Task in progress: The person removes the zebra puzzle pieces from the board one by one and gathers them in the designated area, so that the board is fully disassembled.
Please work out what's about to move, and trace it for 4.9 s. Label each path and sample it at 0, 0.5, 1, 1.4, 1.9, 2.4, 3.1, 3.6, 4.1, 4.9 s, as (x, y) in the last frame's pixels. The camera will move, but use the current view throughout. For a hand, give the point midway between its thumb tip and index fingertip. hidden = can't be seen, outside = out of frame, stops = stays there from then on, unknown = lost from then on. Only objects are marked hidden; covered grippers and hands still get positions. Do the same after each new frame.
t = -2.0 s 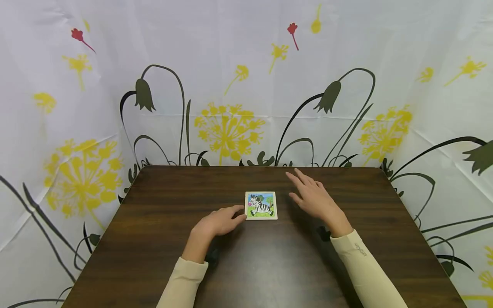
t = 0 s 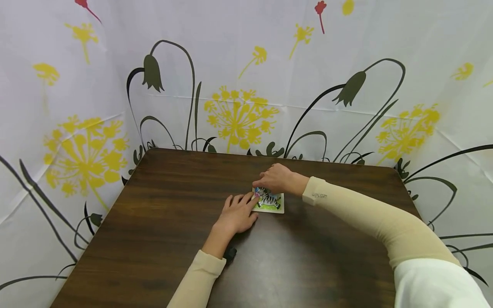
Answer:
blue corner puzzle piece with zebra head: (258, 190) (258, 190) (260, 189) (262, 185) (261, 185) (261, 185) (270, 182) (286, 181) (298, 184) (297, 188)
right hand: (253, 189) (252, 190) (254, 190) (253, 185) (250, 187) (252, 187) (260, 183) (275, 182) (288, 185) (287, 189)

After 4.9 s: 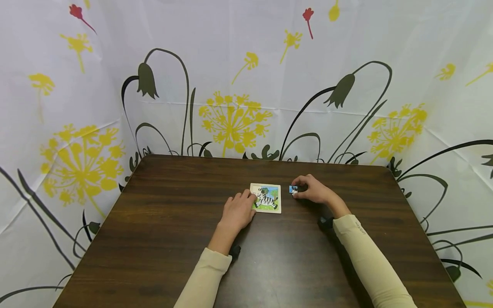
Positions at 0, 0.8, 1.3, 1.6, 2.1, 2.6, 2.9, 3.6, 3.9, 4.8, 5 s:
right hand: (283, 191) (287, 179) (266, 183) (256, 190) (251, 191) (252, 192) (252, 191) (251, 191) (251, 191) (252, 186) (254, 186)

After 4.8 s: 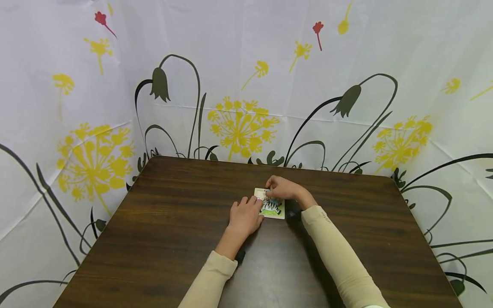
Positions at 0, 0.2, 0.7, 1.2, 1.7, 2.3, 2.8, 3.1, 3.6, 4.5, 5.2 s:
blue puzzle piece with dark green tree: (269, 193) (271, 192) (273, 190) (284, 188) (301, 187) (312, 195) stops
right hand: (256, 190) (258, 190) (261, 187) (272, 185) (289, 184) (298, 193) (303, 195) (304, 196) (303, 196) (271, 195) (265, 198)

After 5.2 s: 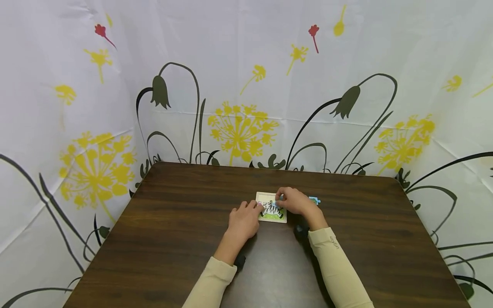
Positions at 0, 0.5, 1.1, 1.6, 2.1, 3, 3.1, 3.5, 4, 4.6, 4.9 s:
blue and light green corner puzzle piece: (279, 198) (279, 199) (279, 198) (278, 197) (285, 195) (312, 186) (315, 187) (327, 195) (327, 199) stops
right hand: (266, 201) (266, 201) (266, 201) (266, 200) (273, 197) (299, 184) (301, 185) (314, 194) (316, 197) (319, 200) (319, 200)

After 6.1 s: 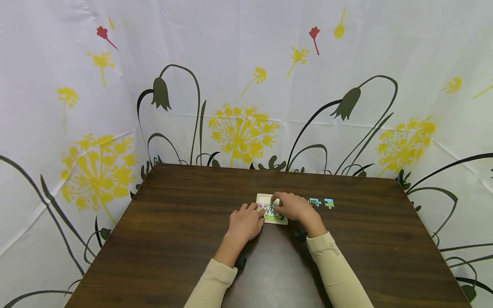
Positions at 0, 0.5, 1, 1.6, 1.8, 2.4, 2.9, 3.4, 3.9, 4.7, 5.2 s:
left hand: (255, 214) (255, 213) (250, 212) (248, 215) (248, 215) (247, 209) (247, 207) (251, 210) (252, 212) (253, 215) (253, 218)

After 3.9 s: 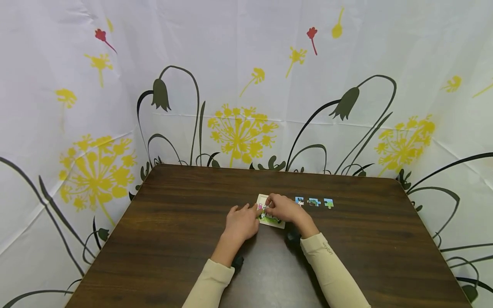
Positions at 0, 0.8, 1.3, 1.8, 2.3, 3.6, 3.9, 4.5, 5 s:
puzzle piece with pink zebra muzzle: (262, 207) (263, 207) (262, 206) (271, 202) (292, 206) (300, 211) stops
right hand: (256, 208) (256, 207) (257, 205) (265, 201) (286, 203) (294, 209) (293, 208) (296, 203) (280, 201)

